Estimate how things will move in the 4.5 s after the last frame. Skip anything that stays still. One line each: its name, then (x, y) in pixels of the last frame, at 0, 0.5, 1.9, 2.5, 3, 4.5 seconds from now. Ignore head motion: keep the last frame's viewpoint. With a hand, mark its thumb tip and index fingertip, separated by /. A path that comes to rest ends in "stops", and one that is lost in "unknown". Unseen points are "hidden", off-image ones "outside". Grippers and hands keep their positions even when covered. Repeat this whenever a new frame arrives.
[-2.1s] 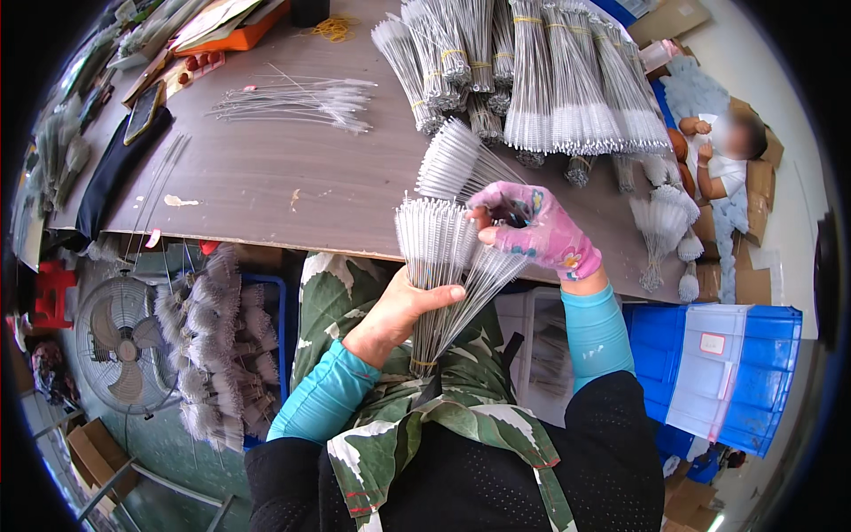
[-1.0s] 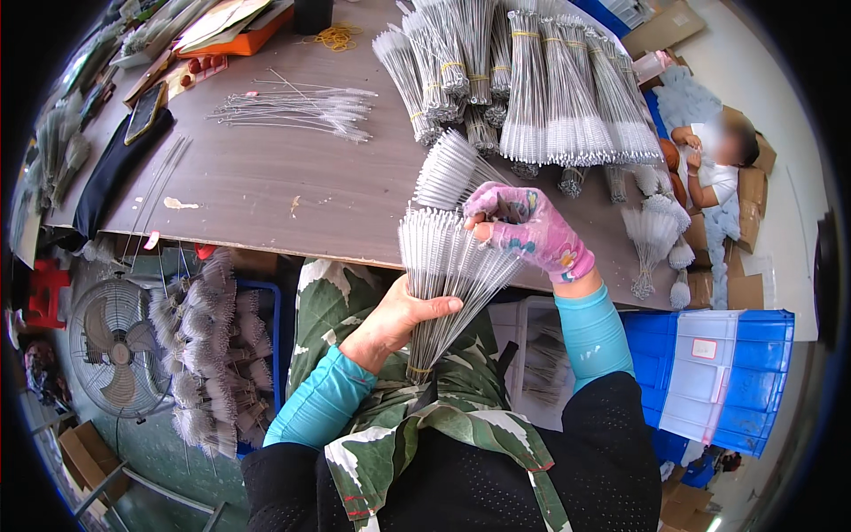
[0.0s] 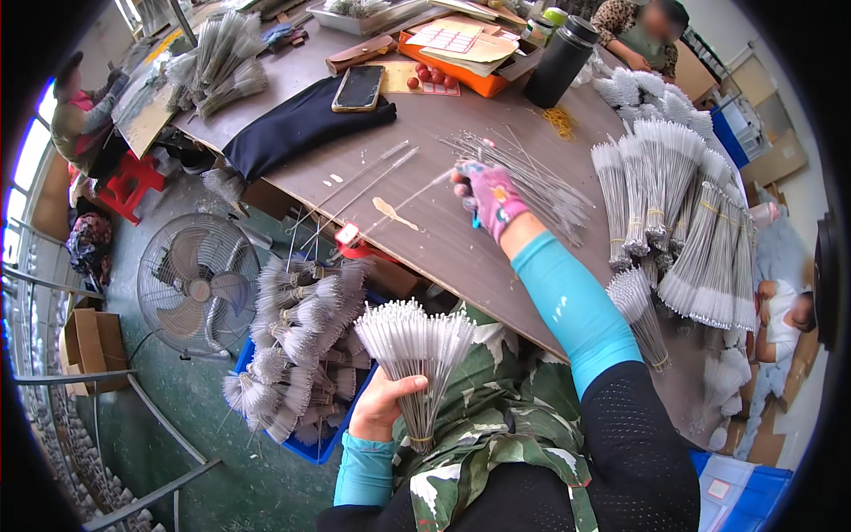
banded bundle of white-bristled wire brushes: (416, 356) (475, 338) (598, 383) (598, 382) (600, 383) (486, 328)
small thread snips: (475, 213) hidden (660, 375) (665, 370) (668, 365) (510, 222)
single wire brush: (406, 202) (371, 200) stops
left hand: (422, 378)/(425, 347) (488, 360)/(489, 329) (601, 400)/(601, 389) (602, 401)/(602, 391) (604, 402)/(605, 392) (498, 340)/(499, 322)
right hand: (461, 164)/(457, 170) (492, 252)/(483, 241) (643, 391)/(647, 367) (652, 377)/(649, 362) (656, 379)/(647, 366) (496, 183)/(497, 181)

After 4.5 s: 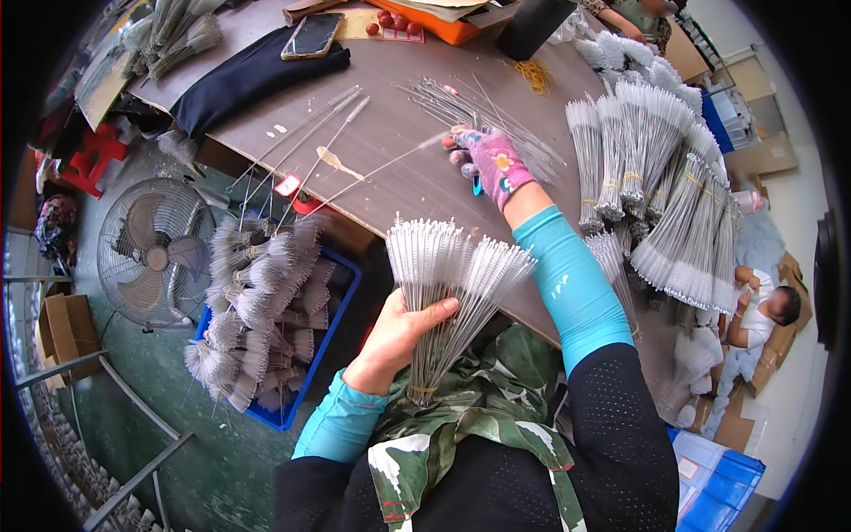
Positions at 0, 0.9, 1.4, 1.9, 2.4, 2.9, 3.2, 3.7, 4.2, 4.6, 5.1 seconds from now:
banded bundle of white-bristled wire brushes: (441, 290) (467, 300) (465, 304) (465, 308) (398, 305) (399, 303) (401, 302) (501, 303) (526, 332) (527, 324) (525, 323)
small thread snips: (475, 177) (531, 241) (530, 249) (504, 212) (483, 187) (424, 173) (422, 178) (558, 237) (588, 279) (583, 272) (581, 270)
single wire brush: (379, 169) (350, 158) (350, 158) (350, 158) (350, 158) (350, 158) (350, 158) hidden hidden hidden hidden
single wire brush: hidden hidden hidden (531, 252) (385, 182) (340, 172) (343, 160) hidden hidden hidden hidden
small bunch of loose wire brushes: (290, 137) (290, 137) (290, 137) (290, 137) (290, 137) (290, 137) (290, 137) (290, 137) (290, 137) (331, 124) (325, 139)
left hand: (454, 304)/(456, 284) (480, 320)/(479, 289) (480, 323)/(480, 292) (482, 324)/(484, 299) (405, 324)/(412, 295) (405, 322)/(412, 295) (409, 319)/(418, 294) (512, 318)/(512, 297) (497, 321)/(491, 305) (349, 144)/(347, 126) (335, 164)/(333, 153)
right hand: (460, 134)/(462, 133) (510, 266)/(505, 261) (507, 276)/(502, 264) (569, 204)/(562, 198) (468, 134)/(463, 137) (393, 125)/(394, 130) (387, 133)/(386, 132) (536, 268)/(526, 234) (568, 298)/(556, 276) (564, 291)/(555, 273) (562, 288)/(553, 271)

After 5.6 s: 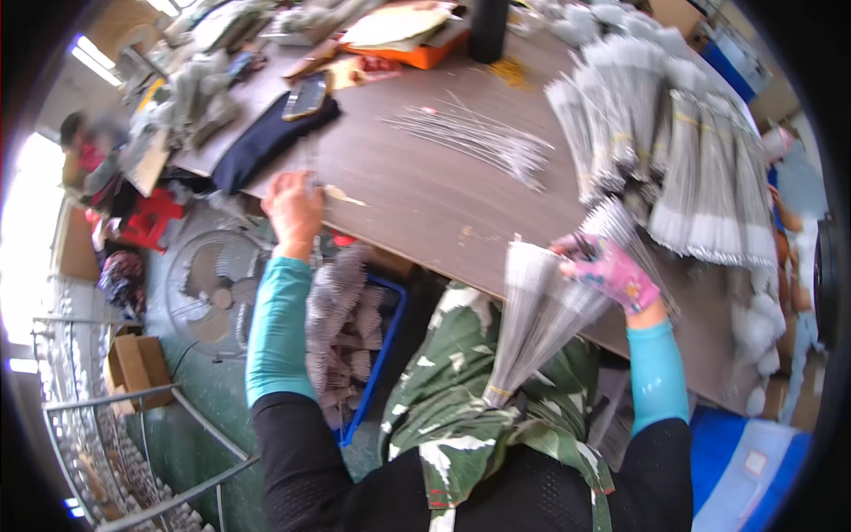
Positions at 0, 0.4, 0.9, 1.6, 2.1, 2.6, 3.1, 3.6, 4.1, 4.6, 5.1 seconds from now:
banded bundle of white-bristled wire brushes: (535, 313) (535, 313) (534, 312) (534, 313) (524, 313) (520, 327) (523, 325) (518, 327) (538, 326) (533, 329) (530, 328)
small thread snips: (585, 249) (586, 251) (584, 248) (585, 251) (587, 267) (580, 272) (594, 285) (596, 287) (598, 289) (600, 291) (603, 294)
small bunch of loose wire brushes: (311, 180) (315, 185) (312, 177) (310, 162) (311, 176) stops
left hand: (319, 190)/(305, 171) (337, 219)/(296, 195) (313, 194)/(303, 178) (316, 172)/(319, 156) (522, 328)/(538, 310) (536, 357)/(538, 315) (526, 343)/(529, 323) (525, 339)/(526, 320) (548, 348)/(547, 321) (541, 345)/(541, 320) (535, 341)/(539, 331)
right hand: (566, 269)/(555, 252) (570, 269)/(560, 252) (566, 268)/(561, 254) (567, 270)/(561, 255) (570, 290)/(563, 266) (561, 297)/(561, 286) (571, 297)/(560, 282) (584, 306)/(566, 274) (604, 259)/(581, 260) (577, 309)/(571, 283) (580, 313)/(576, 290)

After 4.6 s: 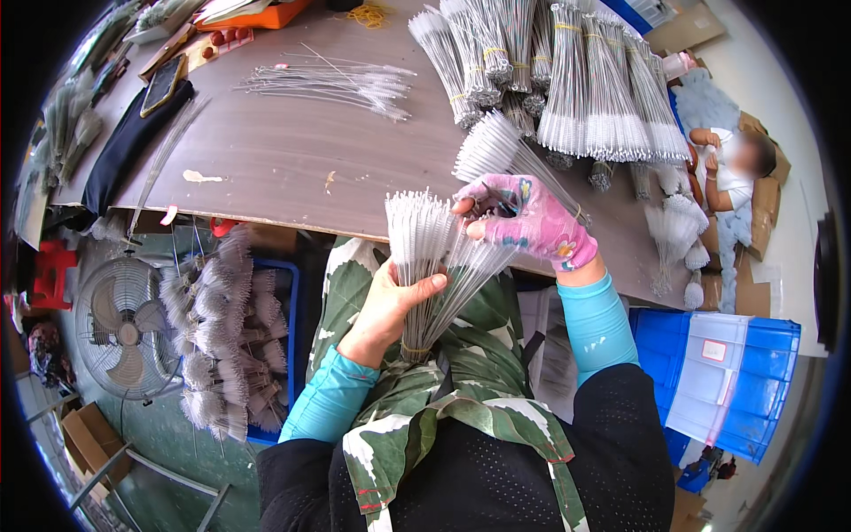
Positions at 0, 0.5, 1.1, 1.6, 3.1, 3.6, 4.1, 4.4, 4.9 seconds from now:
banded bundle of white-bristled wire brushes: (431, 266) (427, 267) (428, 265) (420, 263) (410, 257) (420, 256) (419, 252) (415, 253) (417, 233)
small thread snips: (497, 207) (501, 210) (496, 212) (491, 206) (483, 197) (494, 202) (499, 204) stops
single wire brush: hidden hidden hidden hidden hidden hidden hidden (462, 242) (481, 251)
left hand: (444, 282)/(438, 256) (437, 280)/(439, 268) (438, 276)/(441, 266) (435, 272)/(438, 274) (427, 270)/(429, 255) (437, 267)/(434, 250) (427, 260)/(427, 250) (419, 264)/(422, 252) (478, 264)/(498, 259)
right hand: (474, 232)/(461, 206) (479, 236)/(468, 212) (476, 231)/(468, 217) (472, 232)/(461, 215) (459, 213)/(455, 206) (471, 208)/(467, 204) (476, 210)/(470, 206) (485, 194)/(478, 191) (498, 222)/(487, 196)

